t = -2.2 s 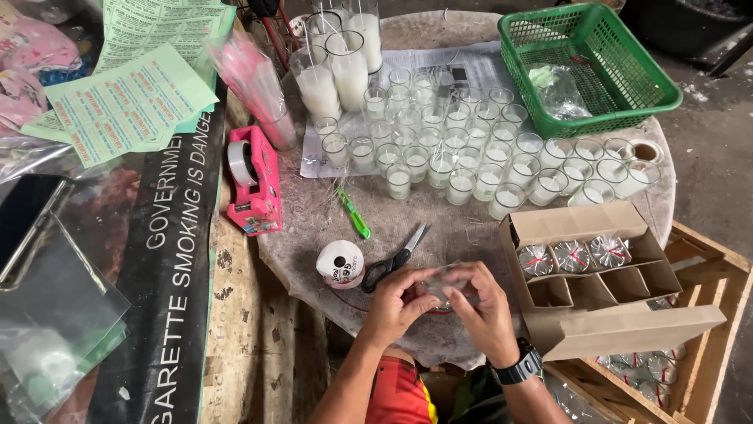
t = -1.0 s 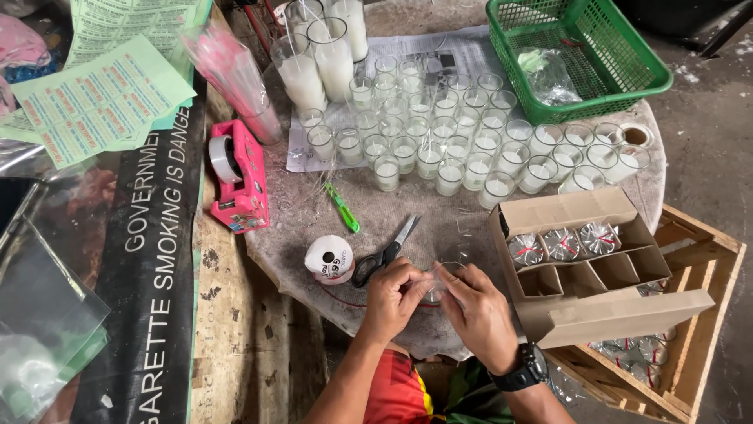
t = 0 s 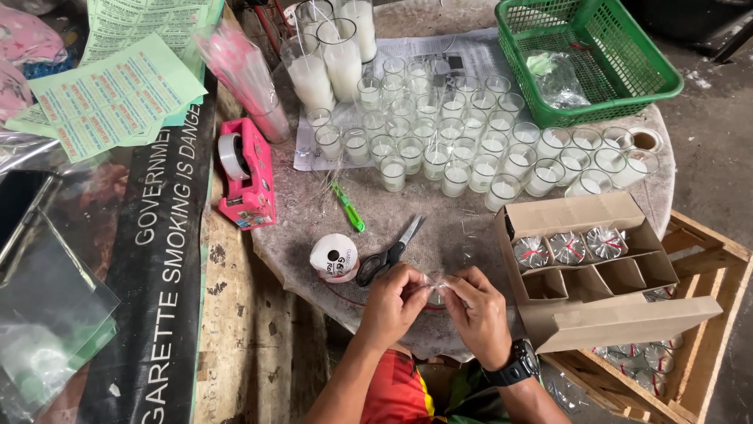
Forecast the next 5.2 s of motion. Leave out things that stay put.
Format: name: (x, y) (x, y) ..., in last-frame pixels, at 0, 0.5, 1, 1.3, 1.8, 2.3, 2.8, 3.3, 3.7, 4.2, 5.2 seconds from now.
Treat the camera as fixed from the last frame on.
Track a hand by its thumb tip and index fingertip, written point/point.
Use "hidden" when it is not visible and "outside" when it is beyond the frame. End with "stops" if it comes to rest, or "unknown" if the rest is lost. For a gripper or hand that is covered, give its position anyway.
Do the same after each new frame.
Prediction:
small glass candle wrapped in clear plastic: (435, 292) (433, 290) (447, 287) (454, 310) (475, 306) (446, 301) (447, 300) (481, 328) (457, 319) (457, 290) (469, 267)
left hand: (430, 286)/(421, 287) (431, 283)/(421, 285) (412, 279)/(426, 282) (423, 286)/(422, 286) (405, 277)/(406, 277) (429, 285)/(438, 284) (438, 283)/(441, 283) (411, 259)/(412, 260) (466, 289)/(458, 292) (474, 326)/(471, 339) (482, 327)/(476, 336)
right hand: (441, 289)/(436, 274) (439, 293)/(435, 272) (452, 285)/(442, 279) (461, 308)/(444, 301) (485, 303)/(467, 295) (472, 307)/(453, 296) (470, 310)/(449, 295) (481, 325)/(472, 317) (466, 316)/(456, 310) (494, 279)/(483, 283) (511, 274)/(506, 275)

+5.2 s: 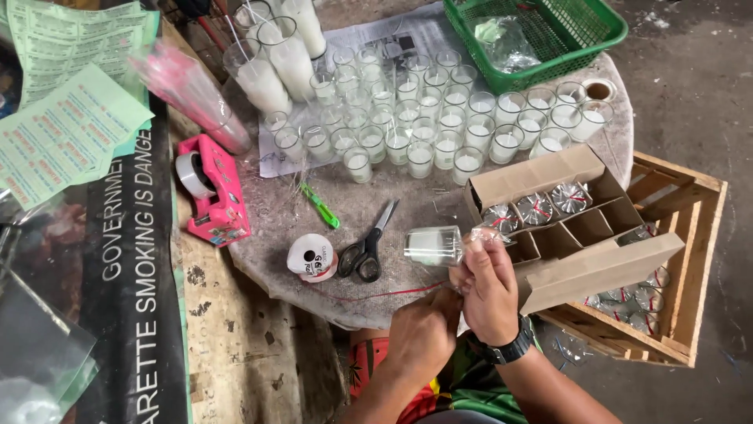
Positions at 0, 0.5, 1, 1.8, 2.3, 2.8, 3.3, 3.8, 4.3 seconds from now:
small glass candle wrapped in clear plastic: (434, 245) (431, 261) (421, 261) (414, 265) (420, 264) (421, 263) (420, 268) (416, 266) (415, 263)
left hand: (457, 301)/(452, 310) (407, 290)/(420, 311) (420, 300)/(418, 316) (377, 267)/(374, 267) (407, 270)/(407, 273) (413, 253)/(407, 253) (414, 261)/(415, 270) (410, 260)/(406, 264) (400, 238)/(400, 241)
right hand: (475, 245)/(471, 247) (445, 263)/(443, 258) (429, 258)/(429, 250) (418, 263)/(417, 266) (422, 260)/(419, 259) (431, 262)/(423, 261) (432, 261)/(428, 257) (433, 275)/(433, 273) (448, 304)/(439, 307)

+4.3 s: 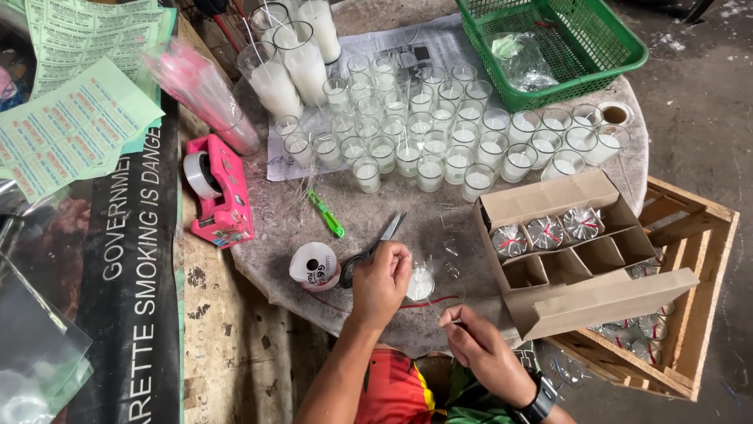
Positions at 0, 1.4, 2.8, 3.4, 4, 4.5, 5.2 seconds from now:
black-handled scissors: (379, 245) (379, 245) (379, 245) (379, 245) (379, 245) (372, 242) (395, 323)
left hand: (405, 255)/(406, 258) (412, 253)/(411, 259) (412, 282)/(408, 290) (390, 269)/(375, 273) (357, 261)/(349, 250) (370, 284)/(367, 254) (396, 367)/(404, 330)
right hand: (451, 326)/(442, 328) (420, 303)/(411, 306) (437, 286)/(427, 285) (441, 304)/(438, 311) (425, 306)/(432, 295) (413, 304)/(399, 281) (453, 271)/(426, 280)

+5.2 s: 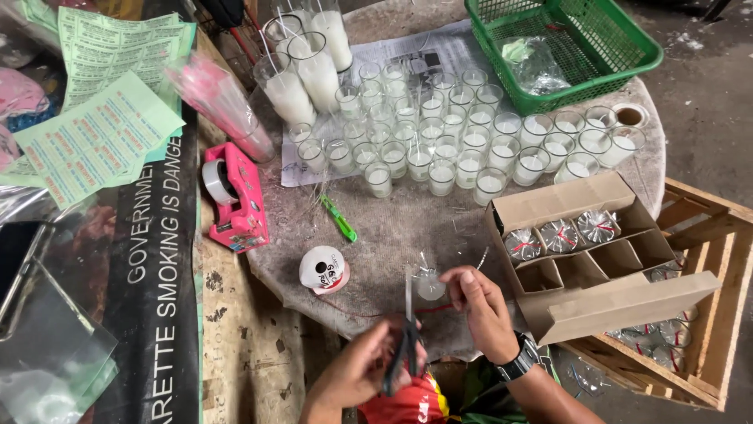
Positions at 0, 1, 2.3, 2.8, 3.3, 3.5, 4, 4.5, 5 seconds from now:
black-handled scissors: (409, 326) (427, 321) (377, 249) stops
left hand: (411, 371)/(418, 334) (434, 359)/(432, 346) (437, 316)/(431, 318) (396, 253)/(395, 253) (414, 272)/(413, 273) (417, 274)/(419, 274) (423, 269)/(428, 270) (426, 292)/(417, 289) (437, 303)/(435, 308)
right hand: (466, 275)/(439, 284) (474, 279)/(457, 296) (462, 316)/(460, 312) (436, 276)/(440, 245) (479, 283)/(477, 264) (442, 297)/(454, 249) (450, 267)/(445, 259) (461, 295)/(459, 302) (454, 292)/(449, 254)

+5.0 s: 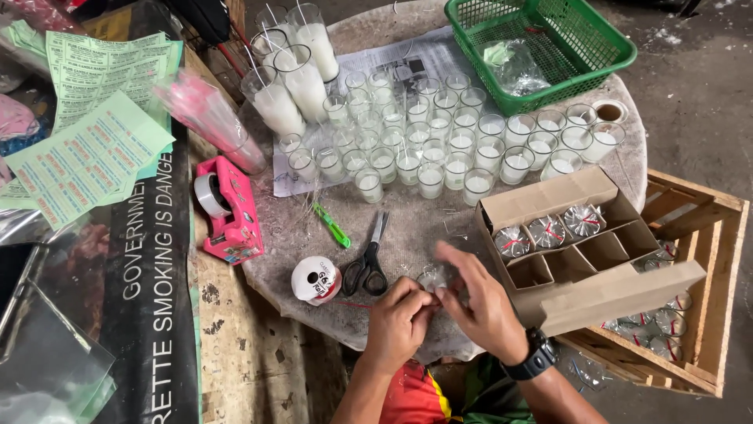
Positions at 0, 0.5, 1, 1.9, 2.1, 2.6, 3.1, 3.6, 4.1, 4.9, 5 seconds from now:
small glass candle wrapped in clear plastic: (432, 281) (432, 288) (433, 291) (435, 288) (432, 288) (427, 283) (418, 285) (414, 286) (414, 285) (421, 273) (421, 273)
black-handled scissors: (369, 253) (369, 253) (369, 253) (369, 253) (369, 253) (369, 253) (369, 253) (369, 253) (369, 253) (373, 277) (385, 295)
left hand: (429, 302)/(427, 307) (424, 287)/(421, 292) (429, 278)/(424, 279) (426, 283)/(428, 286) (425, 279)/(427, 281) (420, 304)/(411, 311) (414, 312)/(407, 316) (415, 313)/(402, 330) (429, 325)/(416, 334) (397, 310)/(387, 277) (403, 332)/(403, 300)
right hand: (444, 290)/(438, 253) (450, 286)/(440, 280) (440, 286)/(442, 288) (448, 280)/(444, 283) (438, 292)/(439, 285) (444, 282)/(441, 283) (423, 290)/(427, 257) (414, 277)/(409, 276) (413, 275)/(415, 277) (426, 303)/(447, 280) (428, 292)/(445, 275)

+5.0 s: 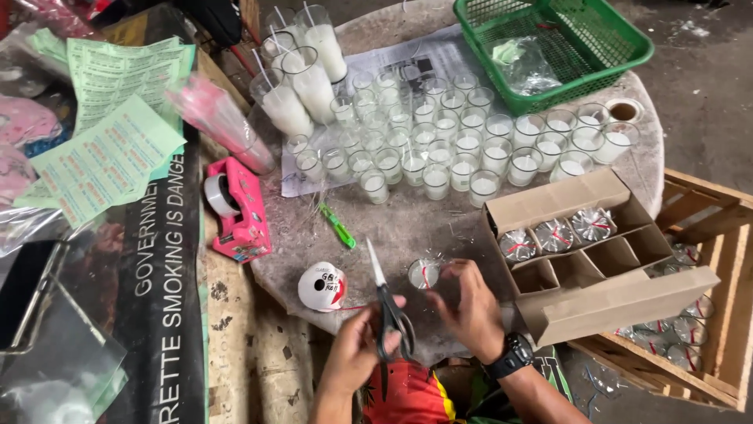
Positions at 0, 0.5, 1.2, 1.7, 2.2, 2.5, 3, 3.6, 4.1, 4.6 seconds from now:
small glass candle wrapped in clear plastic: (424, 274) (424, 274) (421, 276) (418, 282) (421, 284) (421, 284) (421, 284) (650, 198) (628, 213) (624, 223)
black-handled scissors: (385, 297) (423, 336) (378, 310) (391, 290) (386, 283) (369, 276) (361, 281) (355, 279) (357, 276) (374, 279)
left hand: (401, 335)/(403, 303) (427, 379)/(433, 347) (374, 350)/(368, 297) (376, 335)/(373, 280) (352, 302)/(369, 281) (388, 311)/(357, 270) (380, 307)/(361, 284) (381, 302)/(360, 278) (382, 299)/(362, 276) (365, 307)/(365, 288)
right hand: (429, 295)/(446, 278) (447, 285)/(448, 291) (433, 266)/(429, 264) (425, 266)/(422, 261) (432, 264)/(429, 246) (422, 293)/(426, 253) (400, 270)/(405, 230) (637, 210)/(674, 168) (628, 221)/(635, 184) (730, 229)/(710, 226)

